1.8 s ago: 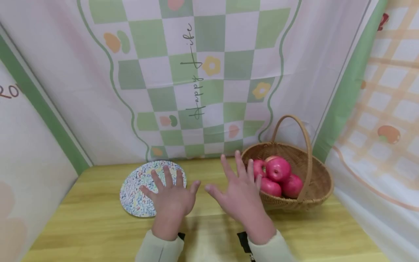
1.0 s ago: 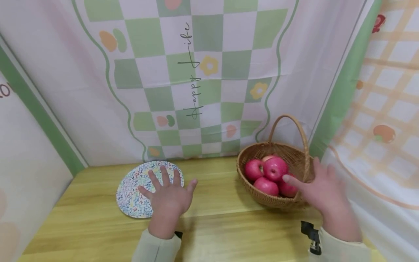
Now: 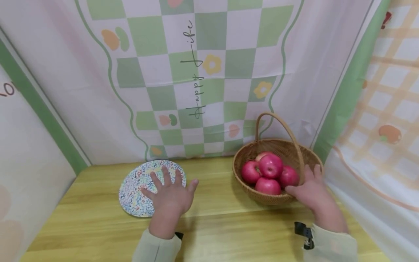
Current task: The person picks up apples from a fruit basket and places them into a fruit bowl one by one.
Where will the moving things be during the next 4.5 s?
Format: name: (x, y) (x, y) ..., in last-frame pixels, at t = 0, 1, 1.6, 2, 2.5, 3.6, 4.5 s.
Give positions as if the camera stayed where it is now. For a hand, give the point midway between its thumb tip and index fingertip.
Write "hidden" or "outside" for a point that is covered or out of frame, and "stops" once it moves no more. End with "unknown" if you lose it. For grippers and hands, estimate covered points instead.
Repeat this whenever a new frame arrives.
wicker basket with handle: (277, 172) (251, 172) (246, 173) (242, 173) stops
red apple: (270, 166) (270, 166) (270, 166) (235, 170) (232, 172) (231, 178) (229, 179)
right hand: (307, 174) (281, 177) (273, 177) (269, 177) (266, 179) stops

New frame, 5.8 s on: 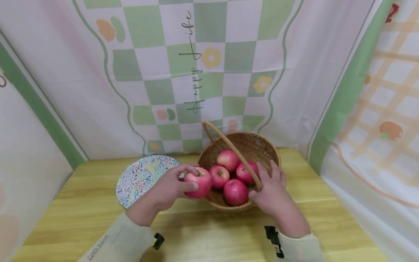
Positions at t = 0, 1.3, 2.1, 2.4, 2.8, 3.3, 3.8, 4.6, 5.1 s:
red apple: (198, 183) (147, 165) stops
red apple: (219, 176) (219, 176) (219, 176) (219, 176) (219, 176) (219, 176) (221, 178) (222, 183) (225, 186)
left hand: (207, 182) (157, 159) (152, 154) (168, 148) (211, 162) (230, 173) (233, 175) (234, 183) (236, 187)

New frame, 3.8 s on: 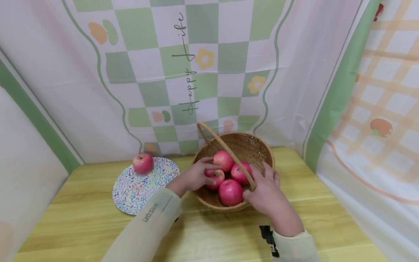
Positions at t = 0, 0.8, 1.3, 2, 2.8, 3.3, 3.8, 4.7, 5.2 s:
red apple: (215, 178) (216, 183) (218, 186) (213, 184) (212, 177) (194, 190) (130, 199) (126, 182) (125, 182)
left hand: (228, 175) (230, 183) (232, 187) (230, 180) (227, 170) (210, 185) (148, 193) (138, 176) (135, 173)

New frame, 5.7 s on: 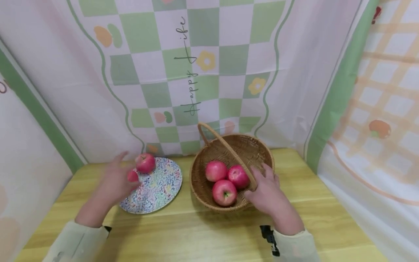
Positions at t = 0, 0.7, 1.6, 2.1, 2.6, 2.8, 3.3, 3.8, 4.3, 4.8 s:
red apple: (224, 193) (224, 193) (227, 194) (228, 195) (228, 195) (228, 194) (227, 191) (227, 187) (202, 177) (161, 182)
left hand: (151, 173) (219, 192) (236, 194) (240, 196) (241, 197) (242, 196) (240, 186) (239, 180) (211, 171) (172, 175)

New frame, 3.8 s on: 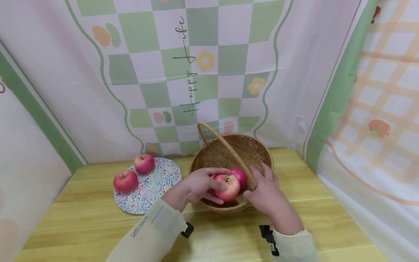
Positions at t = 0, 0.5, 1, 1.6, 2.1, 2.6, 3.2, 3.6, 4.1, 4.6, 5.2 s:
red apple: (226, 186) (201, 177) (160, 182) (161, 178) (167, 169) (167, 167) stops
red apple: (213, 171) (213, 171) (213, 171) (213, 171) (213, 171) (213, 171) (213, 171) (213, 171) (213, 171) (213, 171) (212, 186)
left hand: (238, 180) (210, 171) (171, 174) (172, 171) (171, 167) (172, 165) (171, 163) (171, 162) (212, 169) (228, 180) (230, 183)

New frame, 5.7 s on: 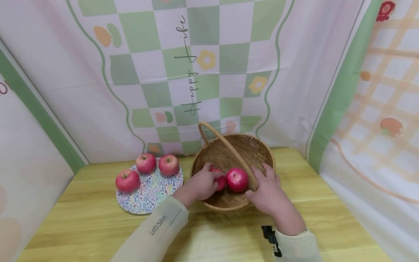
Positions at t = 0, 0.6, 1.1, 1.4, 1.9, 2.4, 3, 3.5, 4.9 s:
red apple: (217, 180) (212, 175) (212, 176) (212, 177) (215, 179) (217, 175) (219, 177) (196, 178) (141, 198)
left hand: (231, 179) (232, 175) (228, 177) (229, 178) (230, 179) (230, 172) (232, 171) (208, 174) (151, 191)

